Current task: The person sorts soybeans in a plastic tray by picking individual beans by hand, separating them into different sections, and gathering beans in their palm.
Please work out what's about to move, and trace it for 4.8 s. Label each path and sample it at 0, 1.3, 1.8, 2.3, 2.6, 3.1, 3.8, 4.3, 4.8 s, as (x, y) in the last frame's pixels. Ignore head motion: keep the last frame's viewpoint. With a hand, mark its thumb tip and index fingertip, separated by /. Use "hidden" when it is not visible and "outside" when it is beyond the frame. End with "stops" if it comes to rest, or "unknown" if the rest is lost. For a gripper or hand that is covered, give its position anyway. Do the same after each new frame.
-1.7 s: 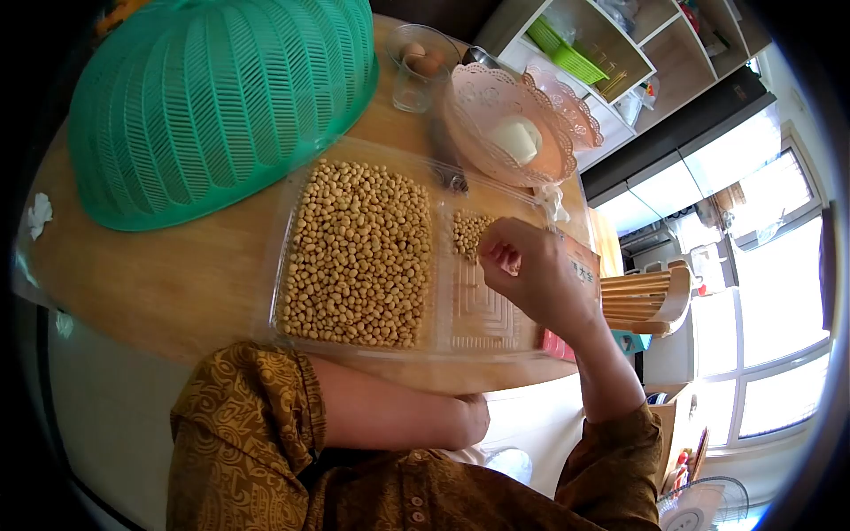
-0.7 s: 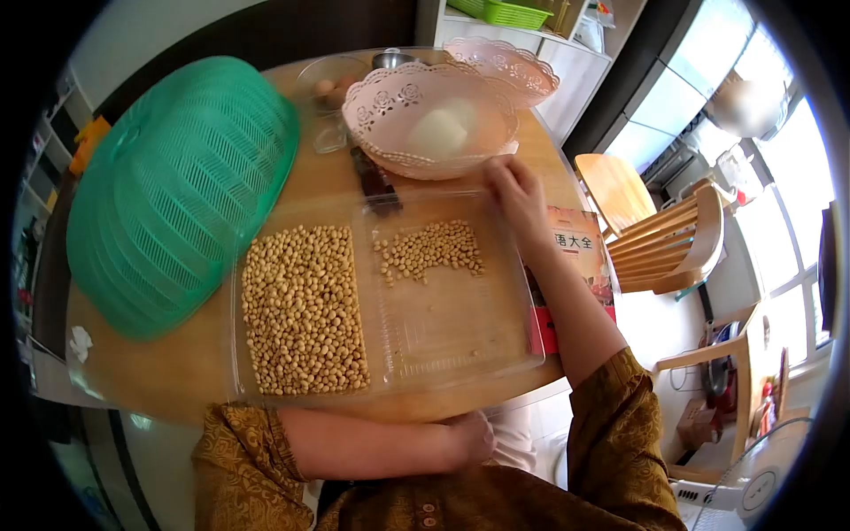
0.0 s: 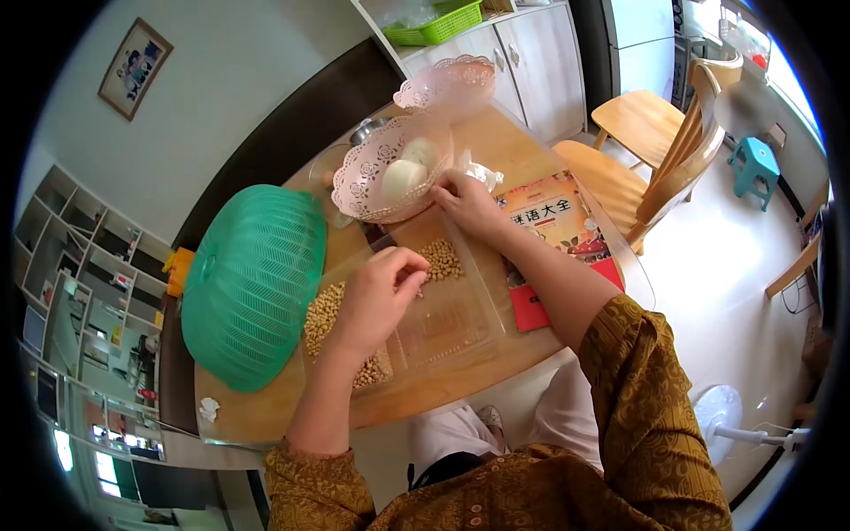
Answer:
small yellow soybean: hidden hidden (446, 296) (445, 293) (445, 291) (319, 298) hidden hidden hidden
left hand: (426, 280)/(428, 272) (448, 293)/(446, 284) (362, 276)/(356, 271) (437, 301)/(434, 285) (447, 299)/(442, 292) (327, 297)/(325, 294) (422, 312)/(419, 306) (418, 298)/(419, 293) (419, 310)/(421, 304)

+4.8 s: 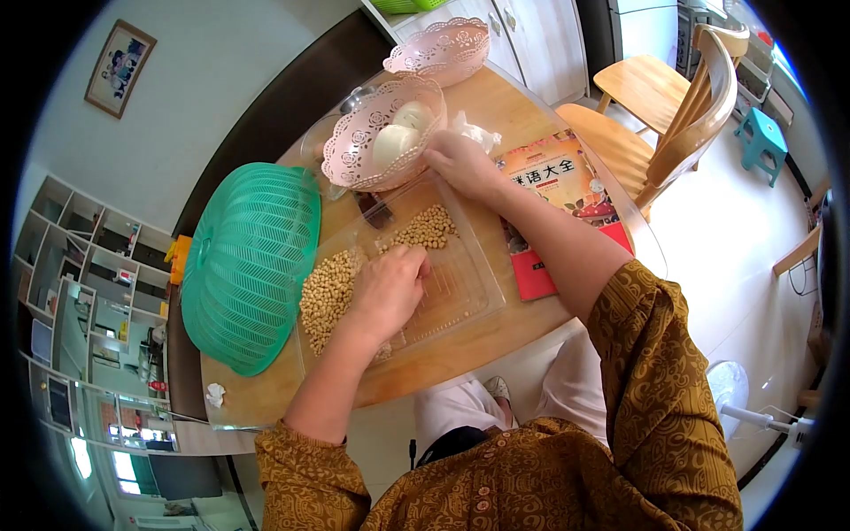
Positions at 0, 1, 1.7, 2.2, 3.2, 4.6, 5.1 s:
left hand: (416, 280)/(418, 274) (398, 273)/(394, 262) (407, 274)/(407, 268) (327, 275)/(328, 268) (393, 282)/(396, 282) (390, 283)/(395, 281) (331, 279)/(331, 274)

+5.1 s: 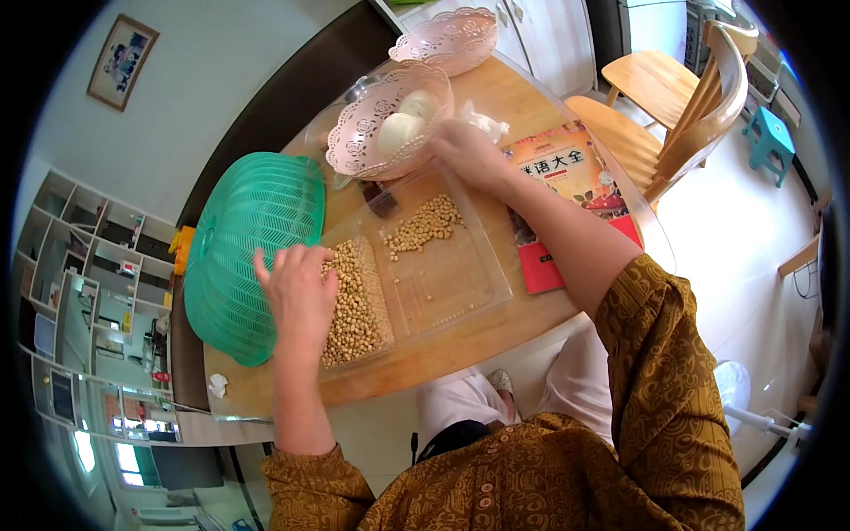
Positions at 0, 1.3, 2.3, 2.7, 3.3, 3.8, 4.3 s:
small yellow soybean: (432, 297) (432, 297) (432, 297) (430, 298) (320, 272) hidden hidden
left hand: (334, 269)/(334, 264) (413, 274)/(416, 265) (341, 273)/(341, 264) (422, 301)/(422, 293) (324, 276)/(324, 275) (380, 250)/(388, 231) (388, 261)/(393, 244)

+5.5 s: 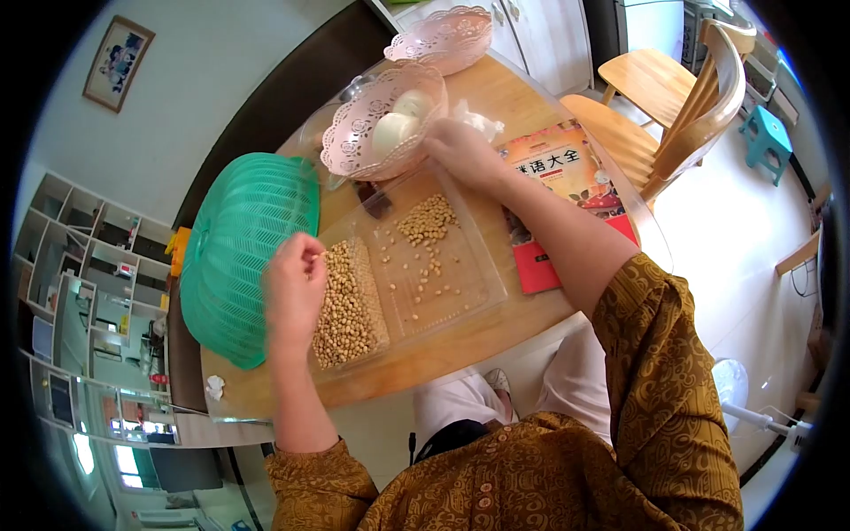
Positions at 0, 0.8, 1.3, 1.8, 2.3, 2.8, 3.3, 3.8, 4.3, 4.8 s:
left hand: (326, 262)/(323, 253) (381, 265)/(384, 244) (380, 265)/(388, 247) (377, 257)/(388, 246) (383, 258)/(393, 257) (325, 256)/(326, 253) (402, 270)/(399, 257) (398, 260)/(400, 258) (332, 275)/(332, 266) (386, 285)/(393, 275)

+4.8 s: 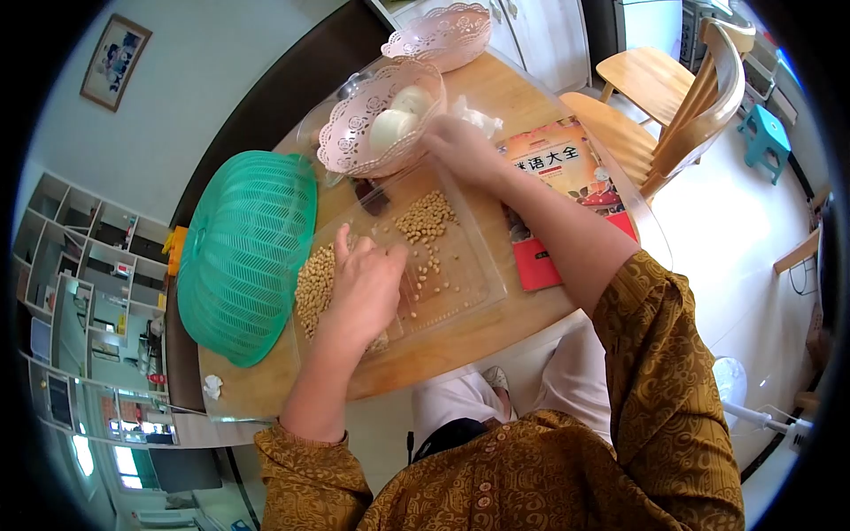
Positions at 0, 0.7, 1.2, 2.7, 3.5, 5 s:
left hand: (384, 282)/(391, 273) (393, 269)/(397, 260) (398, 270)/(400, 264) (419, 284)/(421, 275) (392, 310)/(391, 285) (320, 274)/(315, 268)

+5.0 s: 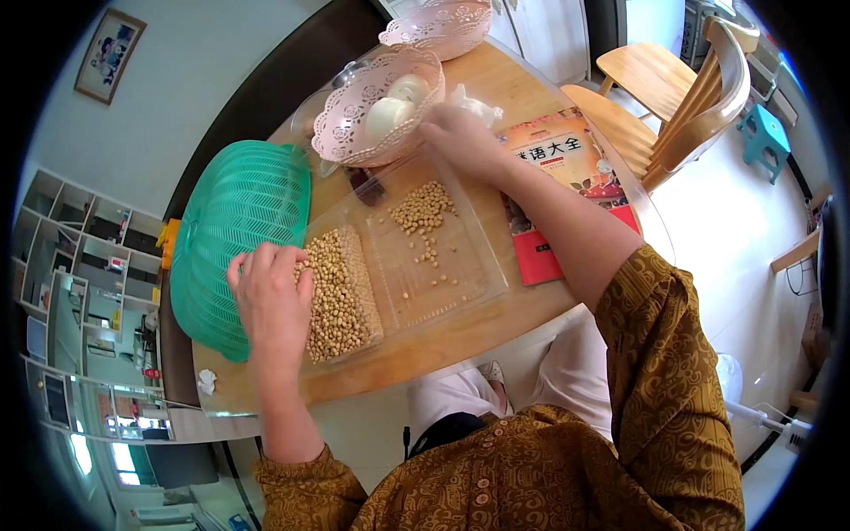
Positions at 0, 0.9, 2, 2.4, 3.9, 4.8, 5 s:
left hand: (313, 266)/(308, 260) (405, 292)/(405, 287) (427, 288)/(424, 278) (321, 273)/(317, 270) (338, 276)/(333, 270) (458, 305)/(463, 289) (459, 300)/(457, 290)

